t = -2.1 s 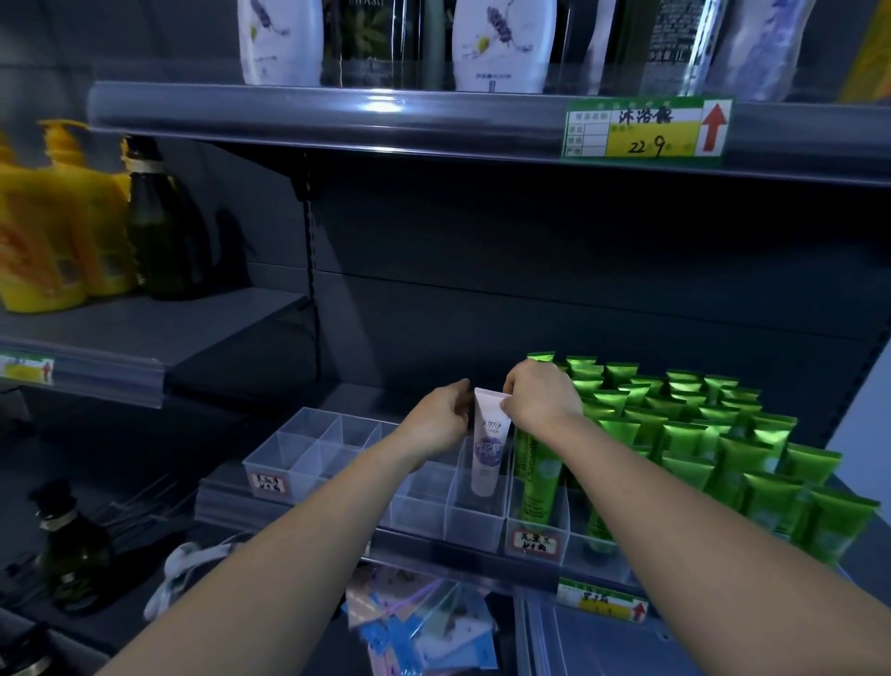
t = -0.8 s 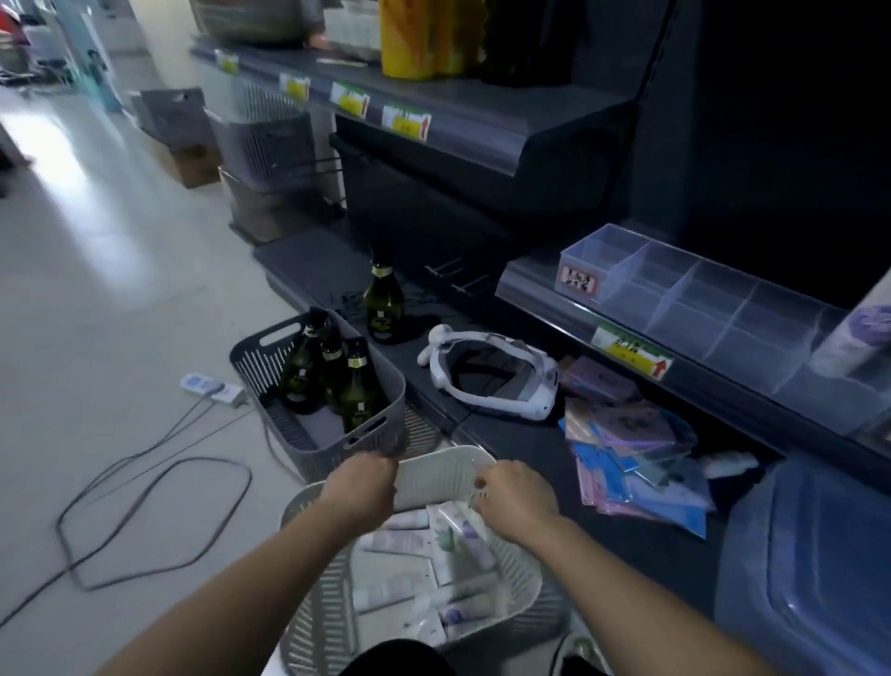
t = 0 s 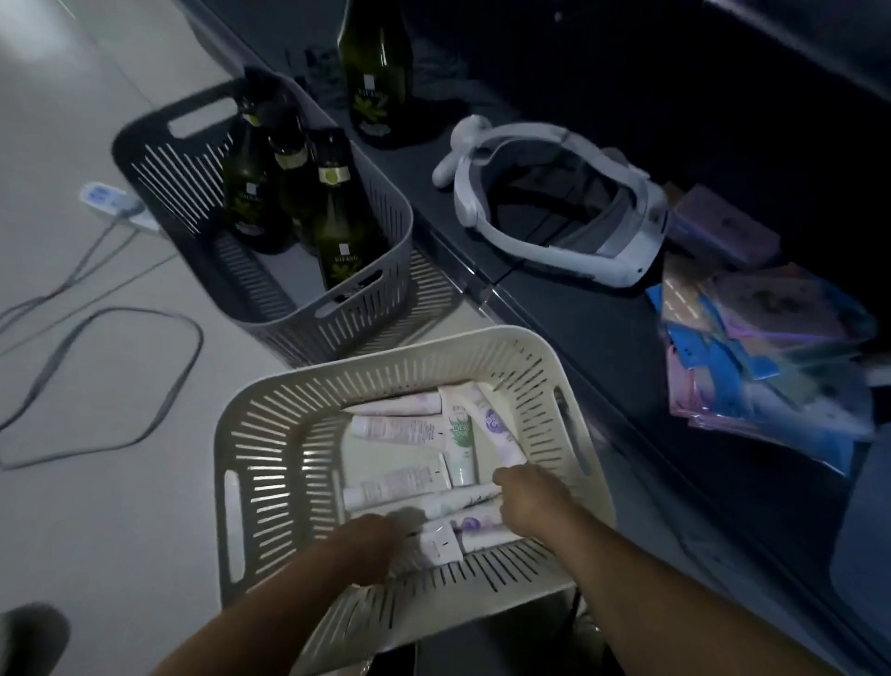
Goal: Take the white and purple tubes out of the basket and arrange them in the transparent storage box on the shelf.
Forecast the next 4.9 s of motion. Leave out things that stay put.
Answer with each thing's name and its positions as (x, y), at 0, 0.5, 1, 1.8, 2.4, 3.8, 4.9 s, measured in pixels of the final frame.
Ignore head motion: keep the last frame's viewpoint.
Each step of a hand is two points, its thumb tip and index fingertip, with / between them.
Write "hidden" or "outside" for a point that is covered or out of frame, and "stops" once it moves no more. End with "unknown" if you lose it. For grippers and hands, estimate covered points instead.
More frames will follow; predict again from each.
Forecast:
white tube with green label: (429, 548) (420, 525) (451, 444) hidden hidden outside hidden
white tube with green label: (452, 500) (465, 502) (516, 438) hidden hidden outside outside
left hand: (395, 547)/(408, 513) (414, 539)/(425, 510) (470, 415)/(470, 448) unknown
right hand: (504, 501)/(501, 489) (499, 499)/(500, 486) (533, 425)/(537, 421) unknown

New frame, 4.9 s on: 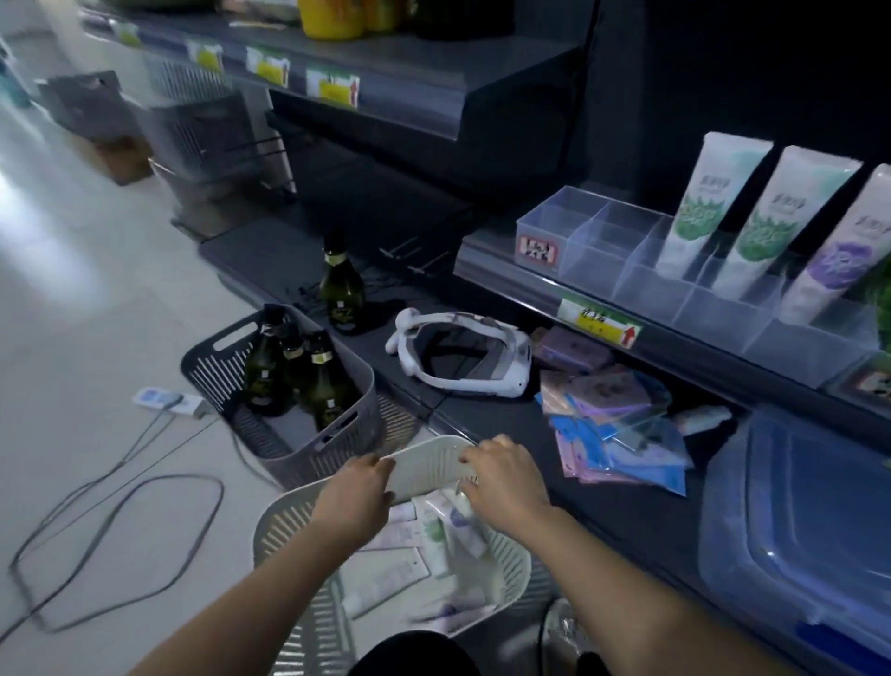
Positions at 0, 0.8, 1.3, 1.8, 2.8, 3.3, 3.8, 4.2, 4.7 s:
white tube with green label: (386, 585) (386, 585) (389, 553) (402, 471) (587, 129) (603, 134) (580, 175) stops
white tube with purple label: (448, 605) (448, 605) (415, 595) (453, 493) (662, 153) (653, 161) (633, 207) (630, 208) (643, 187)
left hand: (396, 486)/(394, 455) (371, 610)/(382, 565) (390, 574)/(390, 571) (409, 466)/(412, 449) (594, 104)/(586, 68) (613, 110)/(600, 85) (587, 154)/(580, 132) (580, 154)/(571, 145) (566, 199)/(558, 160)
right hand: (461, 474)/(460, 455) (440, 593)/(440, 583) (428, 595)/(430, 585) (447, 469)/(446, 468) (702, 76)/(721, 58) (685, 107)/(692, 99) (662, 149)/(678, 140) (669, 147)/(680, 129) (633, 172)/(631, 151)

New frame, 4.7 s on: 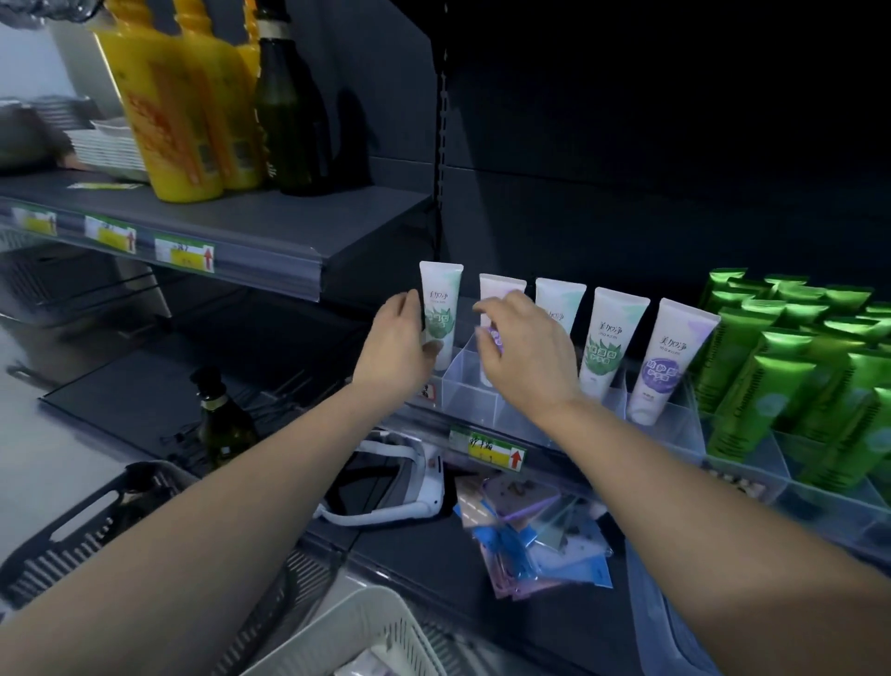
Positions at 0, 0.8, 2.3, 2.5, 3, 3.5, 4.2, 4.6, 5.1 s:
white tube with green label: outside outside outside outside outside (340, 616) (394, 350) (429, 309) (431, 339)
white tube with green label: outside outside outside outside outside outside (464, 374) (492, 323) (486, 359)
left hand: (433, 342)/(420, 307) outside/(279, 634) outside outside (346, 668)/(351, 663) (342, 597)/(336, 594) (399, 318)/(377, 299) (437, 282)/(417, 264) (436, 315)/(418, 295)
right hand: (482, 323)/(477, 302) (370, 654)/(365, 630) outside outside outside (382, 632)/(382, 632) (482, 310)/(493, 318) (503, 267)/(507, 275) (494, 307)/(502, 312)

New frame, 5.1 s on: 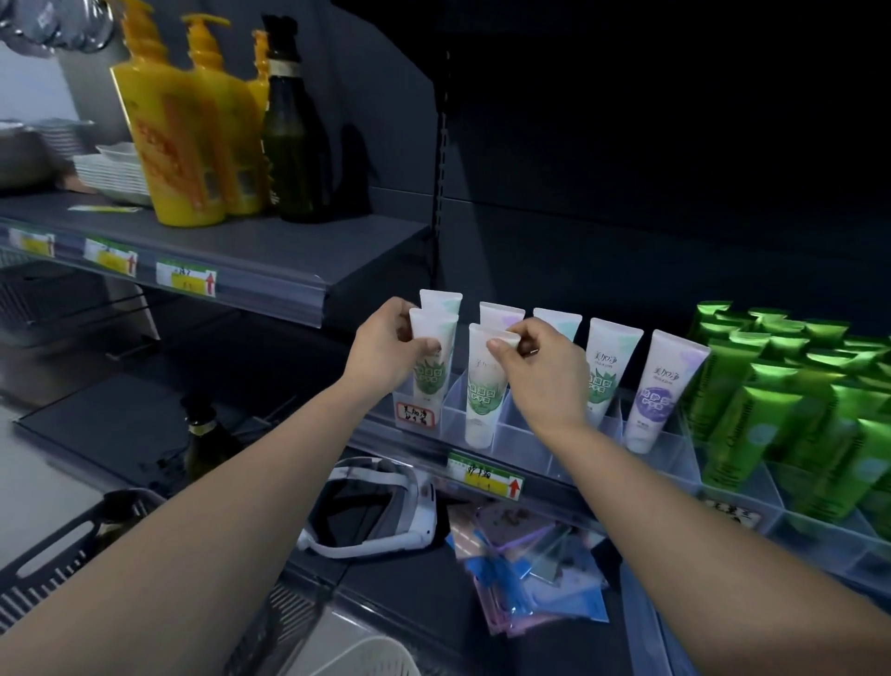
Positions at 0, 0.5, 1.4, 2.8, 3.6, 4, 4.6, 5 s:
white tube with purple label: outside outside outside outside outside (412, 580) (553, 352) (548, 372)
white tube with purple label: outside outside outside outside outside (460, 598) (636, 379) (617, 394)
left hand: (436, 342)/(419, 322) (428, 341)/(406, 297) outside outside (337, 669)/(348, 669) (415, 552)/(424, 544) (565, 324)/(561, 316) (552, 349)/(542, 356)
right hand: (494, 336)/(502, 340) (486, 345)/(504, 320) outside/(362, 674) outside outside (457, 592)/(472, 567) (649, 356)/(675, 358) (631, 368)/(652, 364)

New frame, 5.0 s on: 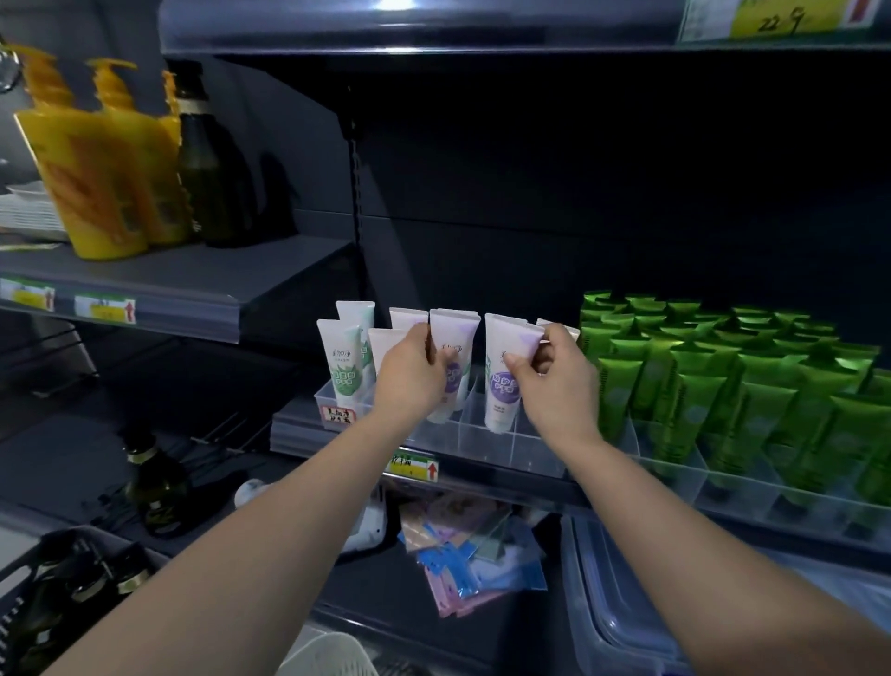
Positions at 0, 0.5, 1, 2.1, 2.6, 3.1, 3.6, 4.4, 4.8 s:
white tube with purple label: (450, 364) (447, 390) stops
white tube with purple label: (507, 376) (498, 399) stops
white tube with purple label: outside outside outside outside outside outside outside (349, 625) (479, 476)
left hand: (444, 343)/(435, 349) (440, 370)/(432, 371) (418, 399)/(429, 394) outside outside outside outside (292, 650)/(301, 601) (394, 540)/(398, 499)
right hand: (507, 352)/(524, 347) (496, 375)/(518, 375) (498, 390)/(515, 367) outside/(272, 663) outside outside outside (341, 624)/(346, 604) (469, 464)/(481, 448)

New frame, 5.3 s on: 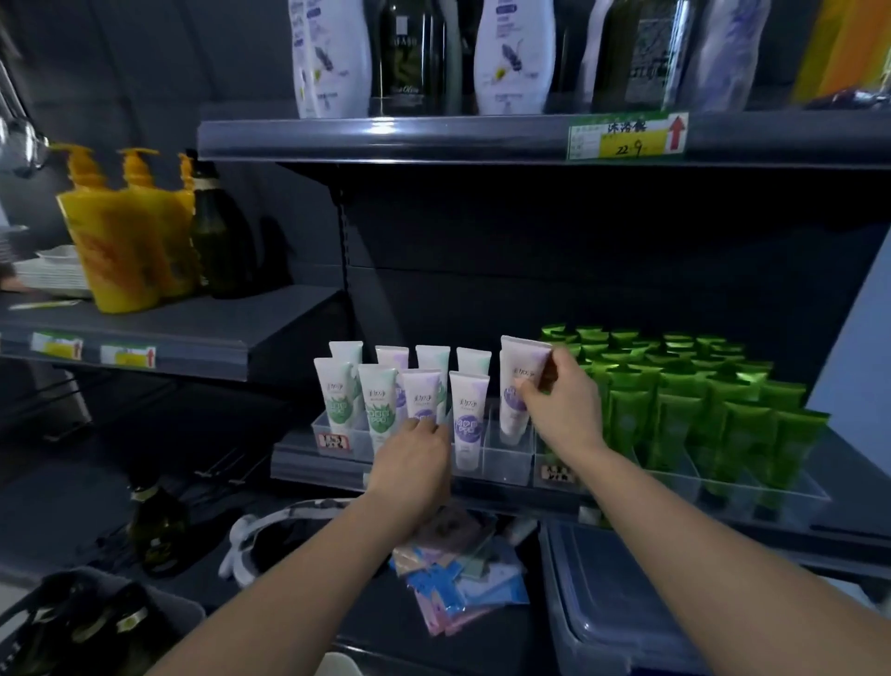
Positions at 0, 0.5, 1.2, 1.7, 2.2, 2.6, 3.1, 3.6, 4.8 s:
white tube with purple label: (515, 380) (515, 380) (515, 380) (515, 380) (511, 371) (513, 371) (519, 367) (511, 358) hidden
white tube with purple label: (519, 389) (513, 426) stops
left hand: (438, 453)/(444, 424) (450, 446)/(454, 416) (460, 432)/(456, 418) (497, 356)/(492, 354) (506, 350)/(514, 353) (512, 352)/(513, 356) (519, 356)/(520, 357) (483, 336)/(487, 344) (468, 347)/(471, 349)
right hand: (520, 381)/(537, 379) (514, 417)/(531, 412) (536, 415)/(541, 420) (530, 376)/(530, 361) (520, 367)/(515, 368) (520, 368)/(517, 371) (521, 369)/(519, 371) (496, 364)/(498, 357) (475, 367)/(481, 374)

